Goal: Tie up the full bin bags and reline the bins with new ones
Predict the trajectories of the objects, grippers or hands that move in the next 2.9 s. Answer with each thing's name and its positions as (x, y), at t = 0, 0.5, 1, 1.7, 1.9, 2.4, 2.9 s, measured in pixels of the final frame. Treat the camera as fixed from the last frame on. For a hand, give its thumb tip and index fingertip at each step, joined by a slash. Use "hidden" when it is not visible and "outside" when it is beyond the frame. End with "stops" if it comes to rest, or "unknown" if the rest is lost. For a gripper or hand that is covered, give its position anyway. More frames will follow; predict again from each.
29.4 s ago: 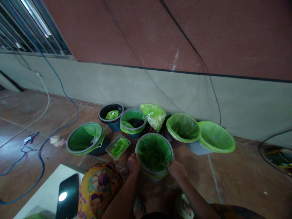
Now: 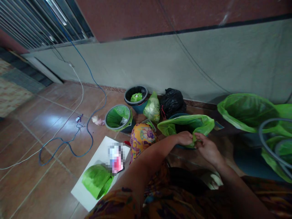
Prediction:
green drawstring bin bag with dark contents: (187, 127) (183, 127) (188, 128) (201, 124) (203, 124) (198, 126) (202, 123)
left hand: (192, 144)/(191, 147) (190, 134)/(196, 133) (173, 112)/(172, 108) (193, 105)/(191, 108) (200, 102)/(198, 104) (188, 103)/(189, 106) (204, 102)/(202, 104)
right hand: (196, 141)/(193, 135) (205, 128)/(204, 126) (214, 129)/(211, 128) (221, 121)/(216, 118) (219, 119)/(216, 117) (226, 115)/(225, 113) (243, 96)/(232, 101)

